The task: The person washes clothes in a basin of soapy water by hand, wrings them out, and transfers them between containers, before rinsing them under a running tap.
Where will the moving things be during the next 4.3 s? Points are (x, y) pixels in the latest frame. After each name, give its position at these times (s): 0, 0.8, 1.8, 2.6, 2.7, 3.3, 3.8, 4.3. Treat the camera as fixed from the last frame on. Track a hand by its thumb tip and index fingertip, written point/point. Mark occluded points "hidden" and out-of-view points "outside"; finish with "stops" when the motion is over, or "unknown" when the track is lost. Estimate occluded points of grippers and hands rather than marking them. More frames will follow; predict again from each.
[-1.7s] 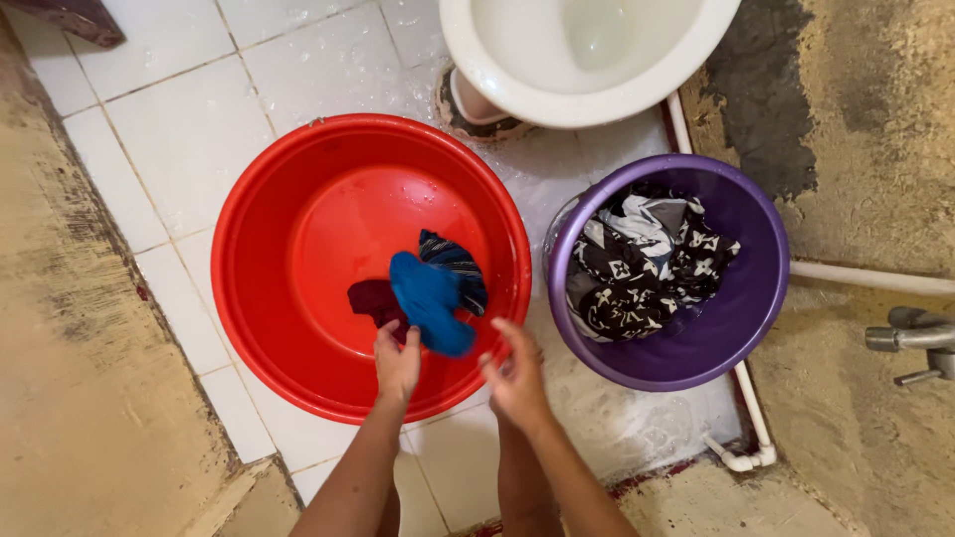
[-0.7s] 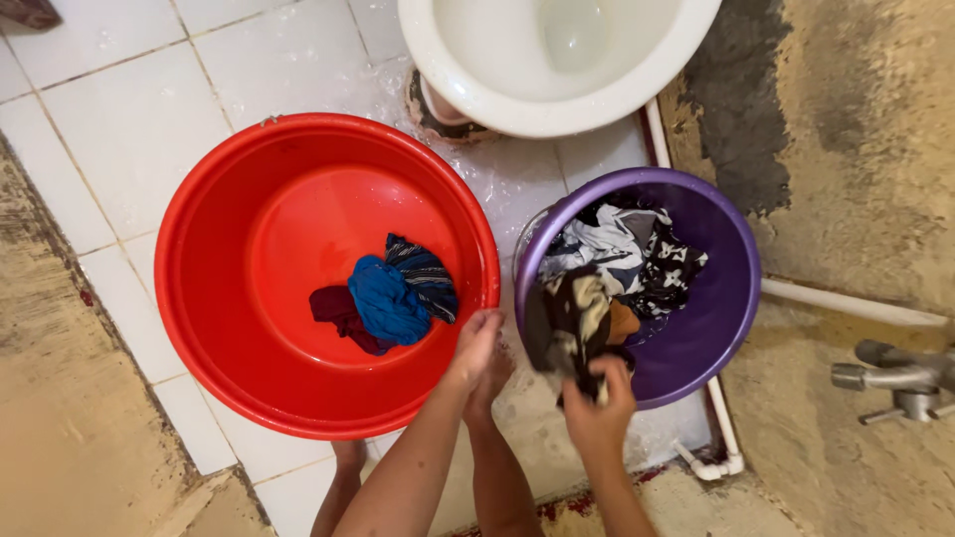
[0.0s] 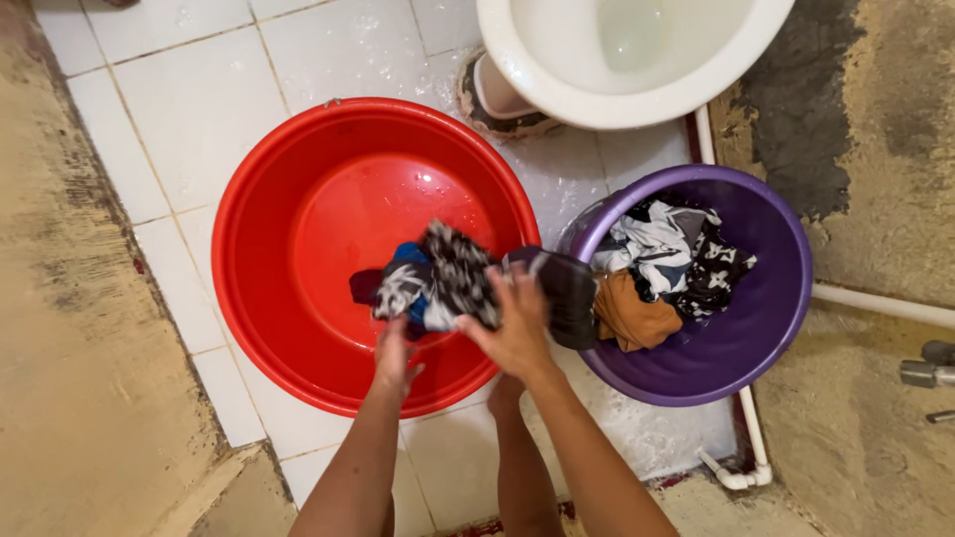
black printed garment with grey and white panels: (477, 286) (457, 266) stops
orange-brown cloth: (633, 313) (592, 300) (570, 369) (397, 341) stops
white, grey and black garment: (651, 248) (651, 248) (651, 248) (651, 248) (651, 248) (635, 235) (640, 278) (456, 398)
left hand: (399, 320)/(399, 323) (522, 321)/(529, 274) (425, 350)/(421, 326) (492, 329)/(497, 312) (551, 308)/(557, 278) (600, 262)/(593, 202) (571, 232)/(571, 218) (442, 317)/(467, 297)
right hand: (466, 328)/(495, 269) (589, 322)/(625, 292) (574, 440)/(599, 408) (560, 331)/(579, 303) (602, 317)/(628, 289) (601, 262)/(624, 209) (662, 294)/(689, 279) (476, 451)/(501, 404)

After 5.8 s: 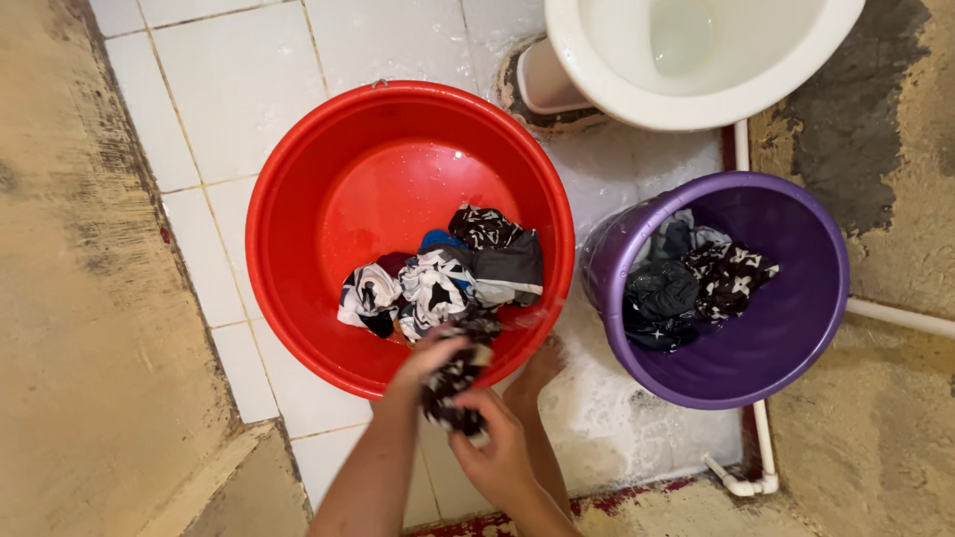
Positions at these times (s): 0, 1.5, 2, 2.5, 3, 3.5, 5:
dark grey cloth: (660, 294) (540, 348) (422, 336) stops
dark brown monogram garment: (728, 279) (728, 279) (728, 279) (694, 282) (658, 307) (525, 369) (495, 345)
left hand: (466, 338)/(453, 325) (505, 290)/(536, 285) (427, 302)/(421, 290) (643, 264)/(661, 245) (650, 257)/(650, 233) (494, 291)/(522, 287) (475, 350)/(486, 328)
right hand: (452, 428)/(451, 399) (588, 400)/(601, 370) (600, 333)/(607, 311) (615, 328)/(651, 281) (641, 332)/(665, 313) (510, 430)/(540, 363) (482, 424)/(475, 399)

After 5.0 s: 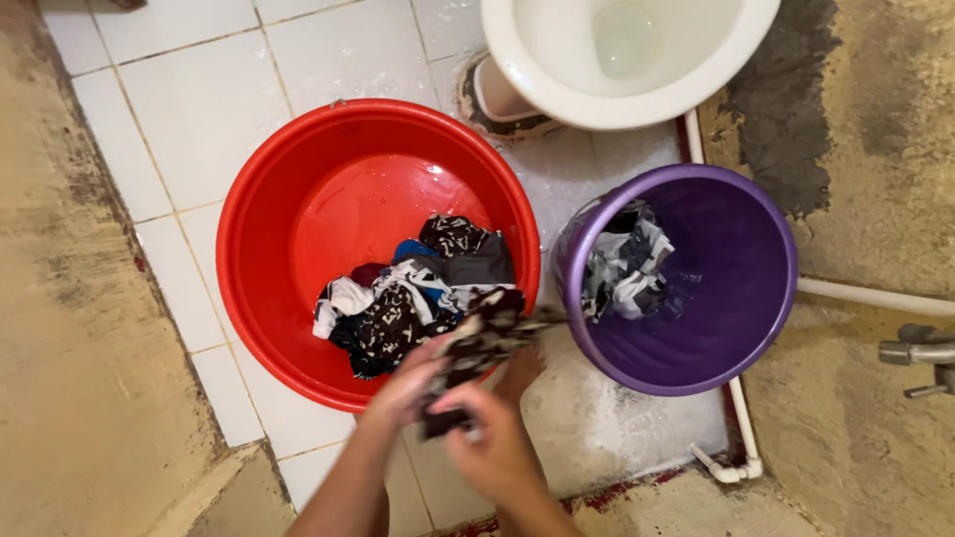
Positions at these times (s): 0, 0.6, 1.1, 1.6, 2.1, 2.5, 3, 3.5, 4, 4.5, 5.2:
purple plastic bucket: (679, 279) (679, 279) (673, 265) (682, 263) (668, 280) (668, 280) (668, 280) (668, 280) (681, 270) (655, 296) (577, 285)
dark brown monogram garment: (470, 351) (426, 301) stops
green, white and black camouflage garment: (627, 265) (627, 265) (622, 271) (608, 289) (558, 348) (382, 373) (322, 310) (309, 319) stops
left hand: (451, 358)/(461, 336) (564, 254)/(546, 239) (586, 238)/(574, 216) (591, 227)/(559, 214) (505, 265)/(537, 289) (331, 324)/(366, 310) (332, 353)/(341, 344) (530, 287)/(528, 283) (573, 303)/(555, 301) (537, 286)/(514, 277) (452, 284)/(448, 279)
right hand: (455, 426)/(445, 401) (609, 286)/(652, 251) (589, 302)/(612, 254) (622, 311)/(618, 297) (592, 450)/(568, 422) (432, 459)/(428, 416) (384, 399)/(380, 376) (650, 333)/(652, 323) (748, 294)/(782, 285) (746, 341)/(749, 343) (562, 332)/(582, 343)

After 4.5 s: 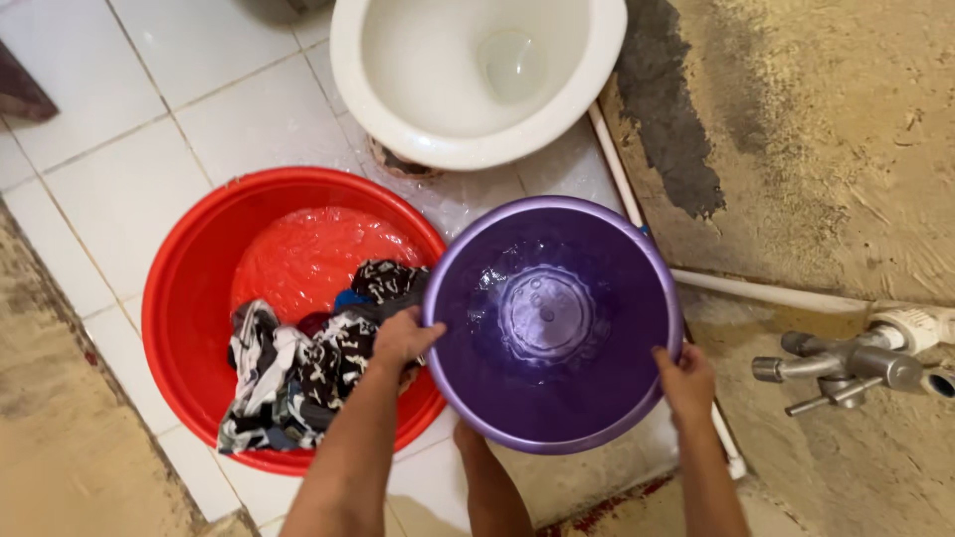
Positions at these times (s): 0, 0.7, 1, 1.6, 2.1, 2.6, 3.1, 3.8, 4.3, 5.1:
purple plastic bucket: (552, 324) (471, 328) (468, 339) (454, 334) (459, 332) (511, 314) (567, 269) (580, 264) stops
black printed garment with grey and white panels: (388, 289) (388, 289) (388, 289) (388, 289) (388, 289) (388, 289) (388, 289) (388, 289) (388, 289) (365, 282)
dark brown monogram garment: (340, 358) (340, 358) (340, 358) (340, 358) (340, 358) (340, 358) (340, 358) (340, 358) (336, 380) (367, 402)
left hand: (444, 329)/(427, 321) (374, 335)/(374, 329) (355, 372)/(359, 367) (312, 396)/(322, 393) (319, 403)/(334, 399) (407, 376)/(412, 380) (452, 325)/(448, 311) (330, 409)/(327, 402) (303, 390)/(301, 380) (325, 353)/(311, 342)
right hand: (662, 348)/(668, 348) (424, 396)/(446, 403) (347, 394)/(367, 391) (278, 373)/(301, 369) (272, 383)/(300, 382) (552, 376)/(566, 380) (602, 368)/(610, 362) (412, 403)/(432, 367) (346, 379)/(352, 350) (368, 304)/(383, 281)

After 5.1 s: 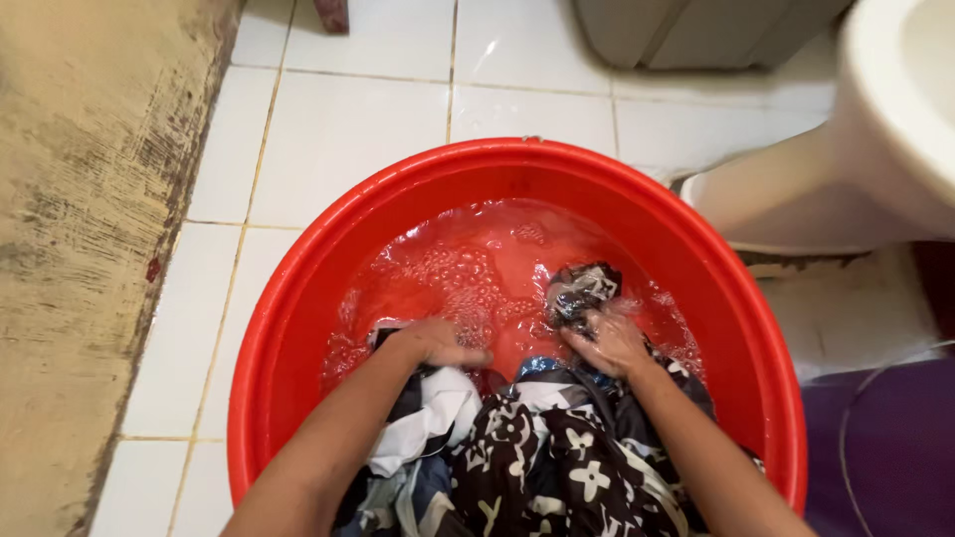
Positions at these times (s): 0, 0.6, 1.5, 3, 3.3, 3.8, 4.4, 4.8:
black printed garment with grey and white panels: (585, 298) (611, 315) (568, 306) (504, 295) (497, 275) (504, 281) (506, 305) (596, 328)
left hand: (484, 360)/(456, 341) (510, 407)/(485, 395) (532, 269)/(545, 286) (492, 238)/(527, 254) (506, 238)/(538, 238) (497, 311)/(481, 228) (492, 263)/(531, 271) (599, 284)/(571, 260)
right hand: (568, 332)/(589, 319) (607, 365)/(626, 379) (562, 292)/(568, 276) (506, 310)/(509, 281) (479, 276)/(505, 264) (551, 320)/(582, 280) (482, 321)/(497, 287) (627, 291)/(677, 274)

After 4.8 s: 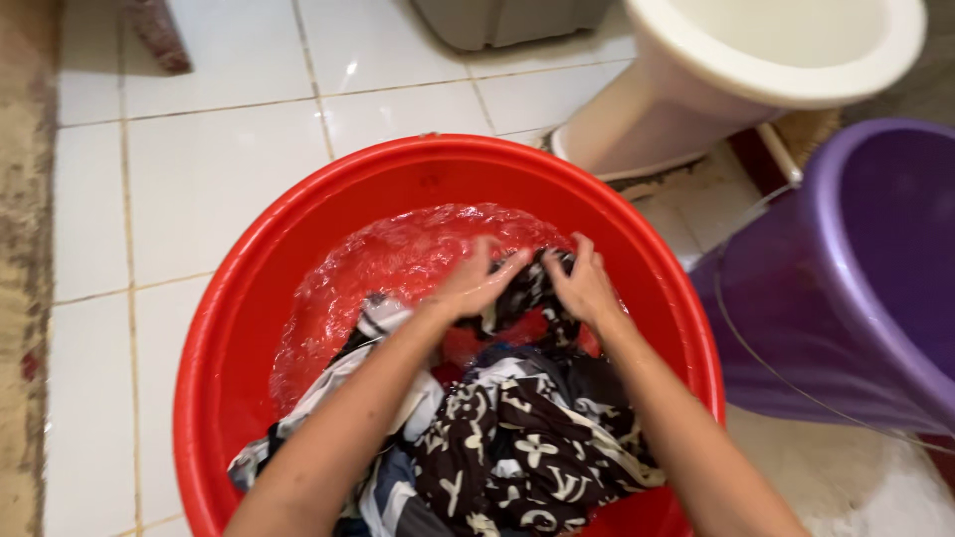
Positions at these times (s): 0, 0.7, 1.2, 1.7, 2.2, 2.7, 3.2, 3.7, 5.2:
purple plastic bucket: (851, 291) (851, 291) (851, 291) (851, 291) (817, 301) (833, 324) stops
black printed garment with grey and white panels: (525, 291) (840, 396) (840, 396) (840, 396) (840, 396) (840, 396) (532, 263) (485, 268) (557, 265)
left hand: (521, 259)/(494, 248) (849, 246)/(838, 221) outside (936, 358)/(892, 324) (914, 418)/(836, 375) (736, 260)/(739, 232) (500, 296)/(501, 246) (490, 321)/(462, 241) (613, 321)/(618, 330)
right hand: (547, 261)/(584, 236) outside outside outside outside (740, 135)/(736, 133) (510, 310)/(536, 245) (492, 277)/(477, 255) (561, 228)/(549, 238)

